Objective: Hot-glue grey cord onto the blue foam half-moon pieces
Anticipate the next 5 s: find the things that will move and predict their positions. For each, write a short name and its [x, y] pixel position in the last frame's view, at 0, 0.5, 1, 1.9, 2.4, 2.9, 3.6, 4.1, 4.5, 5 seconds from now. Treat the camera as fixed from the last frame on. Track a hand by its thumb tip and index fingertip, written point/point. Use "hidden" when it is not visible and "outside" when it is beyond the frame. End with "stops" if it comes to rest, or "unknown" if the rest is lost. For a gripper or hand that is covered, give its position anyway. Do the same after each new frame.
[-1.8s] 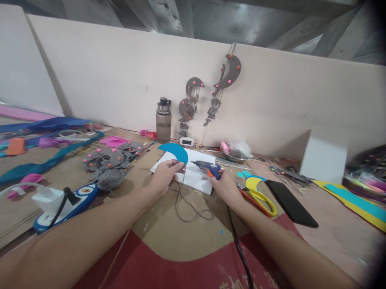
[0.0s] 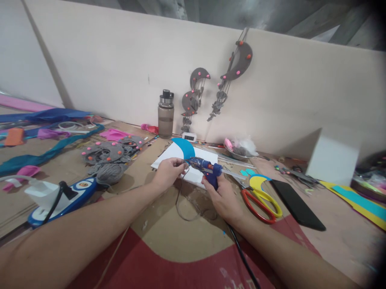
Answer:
blue foam crescent: [186, 147] [185, 146] [185, 146] [180, 144] [182, 145] [186, 146] [200, 157] [198, 155] stops
blue hot glue gun: [206, 168] [206, 168] [206, 168] [207, 167] [208, 165] [209, 169] [218, 169] stops
grey cord: [178, 200] [178, 200] [178, 200] [178, 200] [179, 197] [179, 198] [192, 209] [196, 208] stops
left hand: [189, 164]/[188, 168] [188, 164]/[187, 166] [187, 163]/[186, 165] [185, 159]/[184, 163] [186, 160]/[186, 163] [189, 162]/[188, 164] [199, 172]/[197, 174] [200, 171]/[199, 174] stops
right hand: [206, 180]/[204, 174] [206, 179]/[205, 174] [206, 179]/[204, 173] [206, 179]/[205, 173] [208, 175]/[209, 175] [212, 172]/[221, 173] [202, 177]/[204, 174] [207, 174]/[207, 177] stops

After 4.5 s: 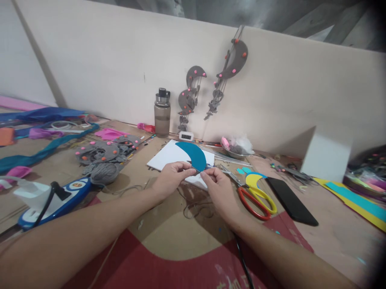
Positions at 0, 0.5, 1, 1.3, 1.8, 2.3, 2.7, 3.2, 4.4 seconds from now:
blue foam crescent: [195, 153] [195, 152] [196, 152] [197, 152] [200, 150] [191, 156] [205, 157] [210, 161] [211, 165]

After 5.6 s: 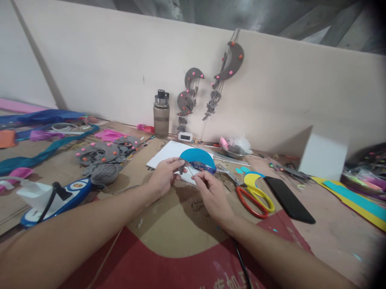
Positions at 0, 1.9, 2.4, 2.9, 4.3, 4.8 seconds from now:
blue foam crescent: [200, 156] [197, 156] [192, 157] [190, 154] stops
blue hot glue gun: [203, 168] [215, 163] [213, 155] [201, 163] stops
grey cord: [195, 201] [182, 197] [181, 198] stops
right hand: [197, 178]/[194, 183] [211, 169]/[213, 169] [207, 167]/[205, 163] [198, 175]/[198, 168] stops

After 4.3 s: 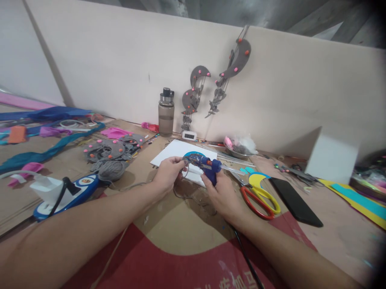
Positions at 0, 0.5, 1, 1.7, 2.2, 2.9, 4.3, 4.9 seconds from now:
blue foam crescent: [195, 153] [194, 153] [192, 152] [191, 150] [194, 153] [197, 156] [210, 161] [210, 161]
blue hot glue gun: [206, 164] [206, 165] [207, 165] [207, 165] [206, 165] [226, 156] hidden hidden
grey cord: [184, 197] [183, 196] [183, 196] [183, 196] [183, 196] [185, 195] [198, 198] [201, 198]
left hand: [188, 161]/[187, 165] [188, 160]/[186, 162] [186, 158]/[184, 160] [185, 157]/[184, 159] [188, 159]/[186, 162] [188, 158]/[186, 162] [195, 166]/[196, 164] [197, 165]/[196, 165]
right hand: [204, 175]/[205, 169] [204, 175]/[205, 169] [205, 175]/[205, 169] [205, 175]/[206, 169] [205, 175]/[205, 169] [220, 163]/[215, 164] [201, 172]/[207, 166] [202, 171]/[204, 172]

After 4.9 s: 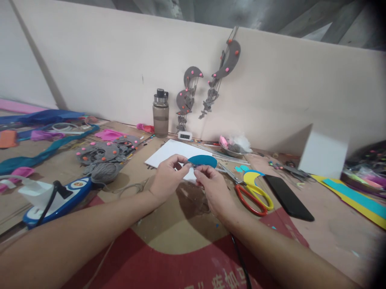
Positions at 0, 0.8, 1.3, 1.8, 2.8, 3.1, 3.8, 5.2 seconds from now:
blue foam crescent: [203, 161] [208, 159] [208, 160] [208, 160] [194, 156] [190, 154] [190, 153] [174, 146]
grey cord: [194, 197] [194, 195] [193, 196] [191, 196] [141, 191] [139, 191] [141, 190] [181, 195]
left hand: [190, 165]/[189, 165] [196, 166]/[193, 168] [195, 166]/[193, 170] [193, 165]/[192, 170] [197, 174]/[196, 175] [195, 171]/[192, 172] [195, 168]/[190, 171] [183, 161]/[179, 162]

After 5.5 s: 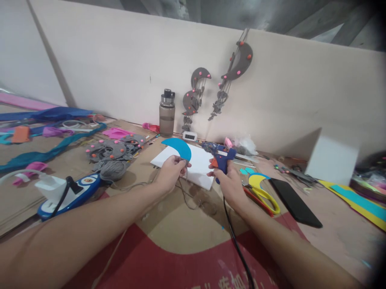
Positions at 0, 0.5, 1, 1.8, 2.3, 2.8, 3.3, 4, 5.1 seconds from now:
blue hot glue gun: [221, 155] [204, 162] [204, 164] [205, 164] [206, 166] [207, 168] [215, 169] hidden hidden
grey cord: [186, 195] [191, 200] [191, 200] [190, 198] [187, 195] [189, 196] [191, 193] [203, 199] [203, 201]
right hand: [216, 170]/[214, 162] [204, 175]/[203, 169] [203, 177]/[203, 174] [204, 176]/[204, 168] unknown

